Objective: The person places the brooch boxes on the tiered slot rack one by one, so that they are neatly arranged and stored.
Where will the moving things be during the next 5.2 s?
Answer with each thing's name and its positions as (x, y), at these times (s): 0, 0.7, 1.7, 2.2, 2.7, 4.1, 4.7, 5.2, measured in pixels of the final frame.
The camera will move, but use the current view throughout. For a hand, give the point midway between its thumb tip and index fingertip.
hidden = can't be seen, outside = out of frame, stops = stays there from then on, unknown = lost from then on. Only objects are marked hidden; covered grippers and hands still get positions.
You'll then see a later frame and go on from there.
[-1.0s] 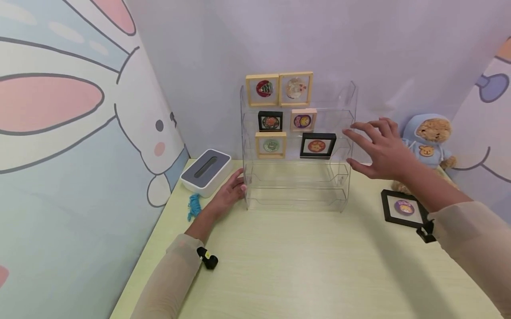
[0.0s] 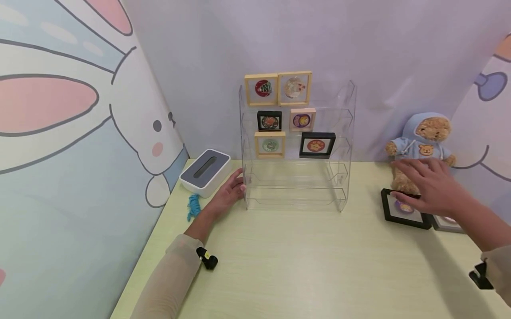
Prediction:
black frame box with purple brooch: (405, 209) (405, 208) (401, 211) (399, 201) (392, 178) (275, 163) (272, 164) (272, 166)
right hand: (397, 181) (419, 208) (411, 214) (410, 208) (406, 181) (281, 167) (275, 168) (273, 168)

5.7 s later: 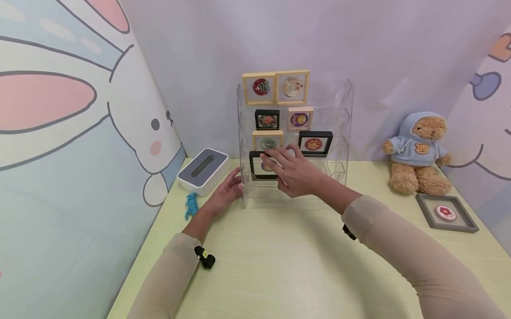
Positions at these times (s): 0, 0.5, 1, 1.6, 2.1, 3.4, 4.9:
gray frame box with red flower brooch: (446, 214) (446, 214) (446, 214) (446, 214) (446, 213) (447, 215) (411, 187)
right hand: (269, 169) (290, 178) (352, 187) (415, 207) (459, 216) (463, 216) (421, 193)

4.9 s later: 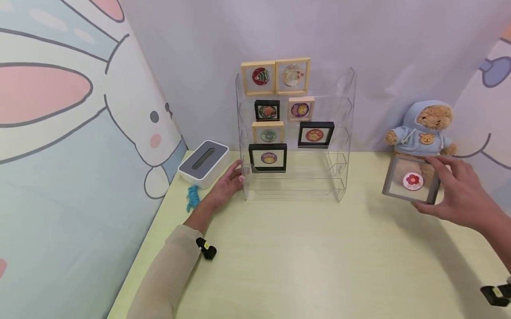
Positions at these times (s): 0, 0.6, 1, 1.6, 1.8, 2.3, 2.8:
gray frame box with red flower brooch: (412, 181) (383, 156) (358, 148) (319, 149) (311, 151) (308, 155) (306, 156)
right hand: (424, 185) (398, 157) (371, 149) (328, 150) (320, 152) (316, 157) (314, 157)

